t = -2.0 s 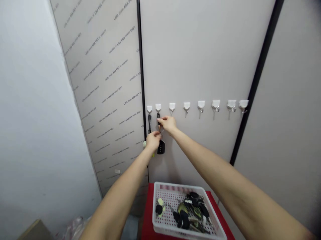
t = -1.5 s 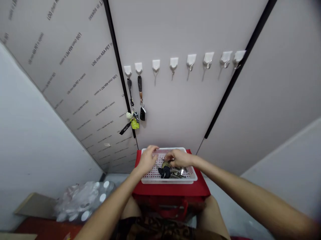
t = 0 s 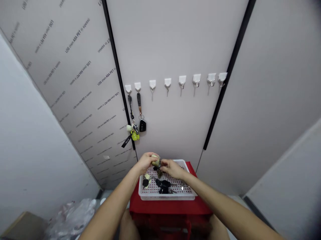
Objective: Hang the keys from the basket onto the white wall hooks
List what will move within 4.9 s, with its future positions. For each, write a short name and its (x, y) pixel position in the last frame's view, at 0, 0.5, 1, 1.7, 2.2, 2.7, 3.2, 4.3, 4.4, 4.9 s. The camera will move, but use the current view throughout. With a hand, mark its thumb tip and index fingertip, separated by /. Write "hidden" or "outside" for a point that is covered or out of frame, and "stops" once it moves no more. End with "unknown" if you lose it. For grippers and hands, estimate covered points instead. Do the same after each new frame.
bunch of brass keys: (157, 165) (158, 142) (153, 100) (153, 108) stops
small bunch of black-headed keys: hidden (164, 170) (164, 170) (173, 169) (166, 168) (165, 122) (166, 100) stops
bunch of black-headed keys: hidden (176, 169) (176, 169) (176, 169) (176, 169) (176, 169) (176, 169) (175, 172) (170, 165) (172, 159)
left hand: (159, 160)/(160, 158) (153, 142)/(152, 139) (151, 104)/(151, 94) (167, 169)/(170, 162) (165, 163)/(166, 164) (162, 119)/(163, 117) (166, 103)/(167, 96) (170, 174)/(171, 166) (173, 172)/(173, 162) (172, 157)/(173, 154)
right hand: (162, 169)/(156, 168) (159, 131)/(159, 136) (154, 87)/(154, 88) (179, 168)/(177, 168) (174, 166)/(171, 166) (166, 117)/(167, 120) (170, 91)/(169, 93) (177, 166)/(177, 168) (176, 163)/(176, 165) (176, 147)/(178, 150)

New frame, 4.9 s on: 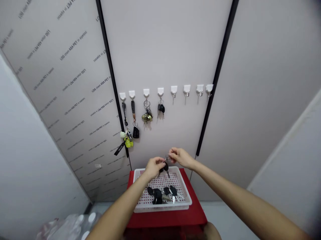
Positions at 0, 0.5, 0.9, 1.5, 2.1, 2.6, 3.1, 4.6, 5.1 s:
bunch of black-headed keys: (165, 166) (169, 120) (173, 108) (173, 111) stops
bunch of black-headed keys: (173, 191) (173, 191) (173, 191) (170, 189) (171, 164) (185, 116) (187, 99) (186, 104) (186, 104)
bunch of black-headed keys: (151, 191) (151, 191) (151, 191) (151, 191) (151, 191) (151, 191) (151, 191) (167, 162) (199, 109)
left hand: (165, 164)/(166, 161) (167, 127)/(167, 122) (170, 124)/(171, 117) (163, 200)/(164, 195) (167, 168)/(168, 164) (183, 136)/(191, 133) (180, 128)/(184, 120) (166, 157)/(165, 152) (176, 141)/(176, 137)
right hand: (169, 154)/(170, 156) (173, 110)/(173, 113) (176, 95)/(177, 98) (173, 194)/(169, 189) (171, 158)/(172, 162) (189, 111)/(188, 115) (190, 93)/(189, 97) (167, 156)/(165, 158) (202, 101)/(200, 104)

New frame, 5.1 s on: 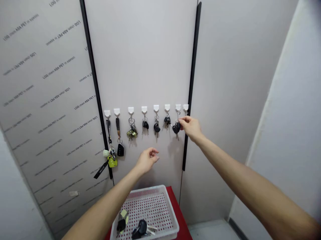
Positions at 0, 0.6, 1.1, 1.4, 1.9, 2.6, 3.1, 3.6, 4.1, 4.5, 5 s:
neon green key fob with lanyard: (111, 155) (111, 155) (111, 155) (111, 155) (111, 155) (111, 155) (111, 155) (111, 155) (111, 155) (112, 157) (96, 153)
black car key fob with leather strap: (120, 145) (120, 145) (120, 145) (120, 145) (120, 145) (120, 145) (120, 145) (120, 145) (120, 145) (119, 147) (113, 137)
bunch of brass keys: (132, 132) (132, 132) (132, 132) (132, 132) (132, 132) (132, 132) (132, 132) (132, 132) (132, 132) (130, 131) (130, 125)
large bunch of black-headed keys: (141, 229) (141, 229) (137, 227) (137, 220) (164, 163) (188, 120) (184, 121) stops
left hand: (158, 158)/(158, 154) (146, 191)/(147, 185) (132, 237)/(134, 235) (134, 216)/(137, 216) (158, 172)/(160, 168) (155, 167)/(156, 164) (135, 161)/(134, 156) (115, 131)/(95, 113) (111, 132)/(93, 124) (115, 137)/(110, 132) (117, 117)/(113, 120)
right hand: (179, 120)/(178, 122) (185, 123)/(183, 120) (141, 235)/(134, 228) (142, 214)/(140, 216) (166, 155)/(164, 157) (188, 114)/(189, 118) (158, 146)/(160, 151) (128, 131)/(138, 109) (129, 133)/(132, 122) (131, 128)/(131, 129) (132, 115)/(132, 118)

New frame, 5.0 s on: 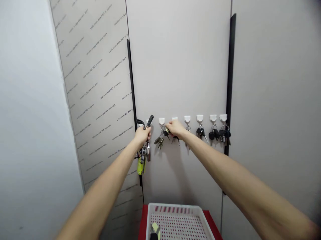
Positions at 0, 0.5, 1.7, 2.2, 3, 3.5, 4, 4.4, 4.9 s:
neon green key fob with lanyard: (141, 160) (152, 153) (187, 232) stops
black car key fob with leather strap: (149, 147) (155, 142) (183, 218) stops
bunch of brass keys: (162, 136) (160, 126) (191, 239) stops
bunch of black-headed keys: (201, 133) (201, 133) (201, 133) (201, 133) (202, 132) (207, 117) (189, 218) hidden hidden
bunch of black-headed keys: (214, 135) (214, 135) (214, 135) (214, 135) (214, 135) (214, 135) (214, 135) (217, 134) (217, 123)
large bunch of black-headed keys: (225, 135) (225, 135) (225, 135) (225, 135) (225, 135) (225, 135) (225, 135) (225, 135) (226, 122)
left hand: (152, 128)/(150, 131) (156, 127)/(154, 129) (181, 212)/(178, 198) (174, 135)/(173, 136) (181, 205)/(180, 199) (185, 206)/(185, 201) (178, 222)/(179, 219) (181, 229)/(183, 224) (178, 228)/(181, 225)
right hand: (165, 126)/(165, 129) (157, 123)/(157, 126) (177, 137)/(179, 130) (172, 141)/(169, 140) (207, 123)/(204, 125) (212, 118)/(209, 121) (196, 208)/(192, 209) (216, 136)/(221, 130) (224, 123)/(219, 122)

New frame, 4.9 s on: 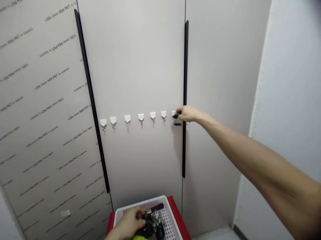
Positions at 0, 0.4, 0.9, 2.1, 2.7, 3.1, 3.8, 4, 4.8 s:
neon green key fob with lanyard: (139, 237) (139, 237) (139, 237) (139, 237) (128, 238) (127, 230) (106, 180) (103, 169) (108, 167)
bunch of black-headed keys: (177, 118) (173, 115) (154, 219) hidden hidden hidden hidden hidden hidden
large bunch of black-headed keys: (182, 117) (176, 110) (155, 229) (163, 238) stops
left hand: (142, 225)/(146, 220) (139, 224)/(141, 217) (133, 228)/(134, 223) (130, 204)/(127, 209) (125, 213)/(128, 219) (131, 201)/(135, 198) (106, 156)/(109, 150) (100, 147)/(104, 144) (123, 206)/(126, 199)
right hand: (181, 117)/(177, 117) (180, 111)/(175, 111) (163, 215)/(155, 217) (124, 207)/(133, 213) outside/(138, 239) (134, 184)/(133, 181) (101, 140)/(101, 141) (99, 132)/(99, 137) (135, 215)/(135, 216)

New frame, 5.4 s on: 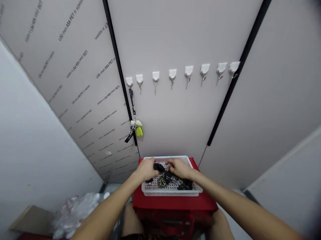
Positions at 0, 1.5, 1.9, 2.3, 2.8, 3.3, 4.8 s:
neon green key fob with lanyard: (137, 127) (137, 127) (137, 127) (137, 129) (137, 132) (134, 134) (136, 127)
black car key fob with leather strap: (159, 167) (145, 118) (144, 117) (143, 119) (144, 122) (144, 122) (149, 122)
left hand: (156, 173)/(155, 165) (153, 126)/(150, 122) (149, 142)/(147, 140) unknown
right hand: (172, 168)/(166, 167) (142, 97)/(145, 102) (145, 112)/(148, 116) (141, 119)/(142, 117) (143, 120)/(143, 121) (144, 122)/(143, 120) (148, 119)/(145, 117)

